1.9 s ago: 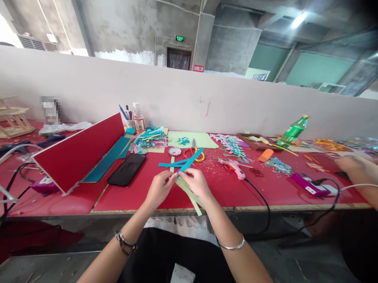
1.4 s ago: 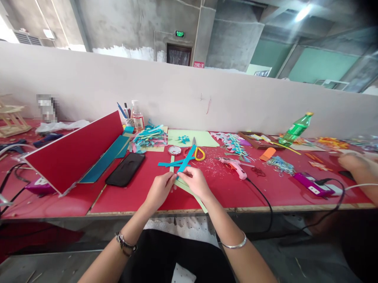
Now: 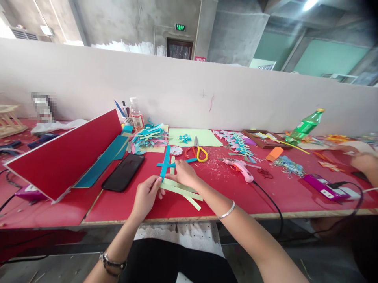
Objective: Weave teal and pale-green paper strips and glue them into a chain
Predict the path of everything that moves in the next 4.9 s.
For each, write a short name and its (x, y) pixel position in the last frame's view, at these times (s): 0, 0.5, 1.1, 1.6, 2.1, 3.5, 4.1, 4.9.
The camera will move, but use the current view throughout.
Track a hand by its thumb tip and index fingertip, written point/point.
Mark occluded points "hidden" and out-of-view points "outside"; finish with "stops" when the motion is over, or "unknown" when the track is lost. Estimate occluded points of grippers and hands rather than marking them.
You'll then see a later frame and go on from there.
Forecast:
woven piece of teal and pale-green paper strips: (170, 182) (173, 183) (173, 183) (175, 185) stops
pale-green paper strip: (172, 165) (170, 162) (166, 159) (163, 162) (187, 156) (179, 177) (178, 172) (177, 181)
teal paper strip: (172, 165) (172, 165) (172, 165) (167, 154) (170, 160) stops
left hand: (162, 179)/(163, 187) (165, 181)/(165, 190) stops

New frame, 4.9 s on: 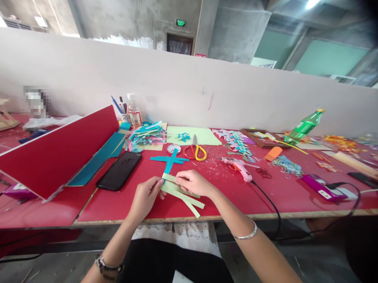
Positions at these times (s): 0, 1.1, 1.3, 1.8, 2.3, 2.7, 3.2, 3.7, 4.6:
woven piece of teal and pale-green paper strips: (171, 186) (173, 187) (173, 187) (173, 186) (179, 192) (179, 193) (182, 191) stops
left hand: (163, 181)/(164, 190) (165, 182)/(166, 191) (164, 183)/(166, 190) (165, 181)/(165, 191) (165, 196)/(169, 190) (167, 221)/(175, 197) (168, 220)/(175, 197) (168, 225)/(174, 200) (180, 194)/(174, 198)
right hand: (175, 179)/(181, 188) (170, 177)/(174, 186) (170, 178)/(175, 186) (168, 175)/(170, 180) (172, 183)/(177, 187) (171, 186)/(177, 189) (184, 184)/(188, 188) (206, 178)/(212, 185) (197, 183)/(193, 185)

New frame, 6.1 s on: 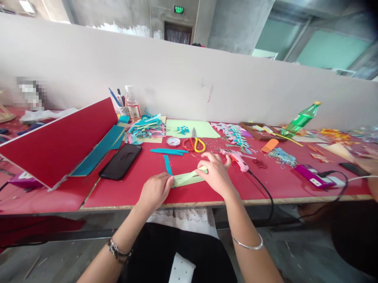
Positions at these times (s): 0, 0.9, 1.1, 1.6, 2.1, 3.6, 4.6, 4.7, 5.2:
left hand: (173, 178)/(173, 185) (172, 176)/(166, 189) stops
right hand: (196, 170)/(200, 172) (196, 175)/(206, 166) (193, 177)/(204, 167) (204, 172)/(201, 167) (203, 168)/(198, 170) (187, 177)/(184, 176) (181, 176)/(177, 168) (181, 179)/(176, 169) (177, 180)/(173, 174)

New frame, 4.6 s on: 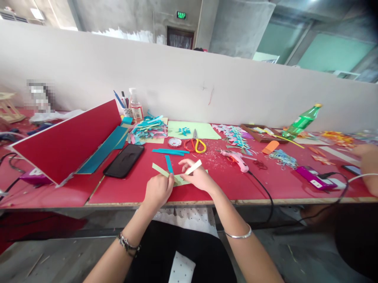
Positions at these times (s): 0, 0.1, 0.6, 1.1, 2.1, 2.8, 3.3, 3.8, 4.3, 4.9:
left hand: (171, 175)/(167, 189) (171, 175)/(167, 189) (171, 176)/(168, 187) (179, 180)/(174, 184) (169, 181)/(175, 184) (172, 184)/(174, 183) (177, 184)/(173, 183) (175, 183)/(171, 180) (177, 182)/(173, 188) (176, 175)/(172, 183)

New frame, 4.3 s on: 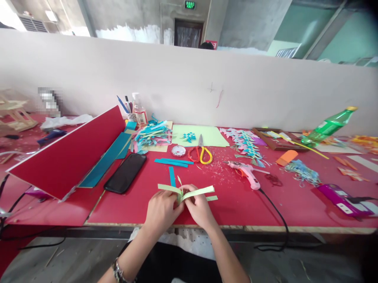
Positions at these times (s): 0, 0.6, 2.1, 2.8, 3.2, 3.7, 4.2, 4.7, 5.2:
teal paper strip: (172, 163) (172, 163) (172, 163) (172, 163) (172, 163) (173, 159) (193, 187) (195, 205) (192, 219)
left hand: (179, 200)/(174, 206) (179, 193)/(174, 200) (178, 192)/(172, 201) (179, 193)/(172, 199) (177, 191)/(170, 198) stops
right hand: (187, 197)/(180, 190) (190, 190)/(181, 185) (200, 180)/(200, 187) (176, 185)/(180, 190) (178, 171)/(174, 169) (180, 164)/(180, 163) (195, 191)/(195, 191) (193, 208)/(189, 208) (185, 216)/(180, 216)

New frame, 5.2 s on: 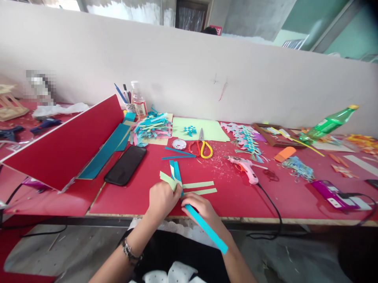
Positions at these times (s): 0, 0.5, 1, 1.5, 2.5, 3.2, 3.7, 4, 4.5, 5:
left hand: (177, 184)/(170, 192) (182, 192)/(177, 193) (175, 195)/(178, 193) (178, 195)/(179, 190) (180, 193)/(180, 192) (181, 195)/(181, 193) (181, 195)/(181, 192) (181, 195)/(180, 190) (178, 185)/(176, 192) (175, 185)/(175, 193)
right hand: (186, 209)/(181, 208) (190, 204)/(179, 199) (189, 206)/(178, 200) (189, 208)/(180, 202) (202, 184)/(202, 188) (202, 185)/(204, 189) (196, 176)/(200, 185) (191, 176)/(195, 183) (195, 195)/(185, 188) (189, 203)/(182, 196)

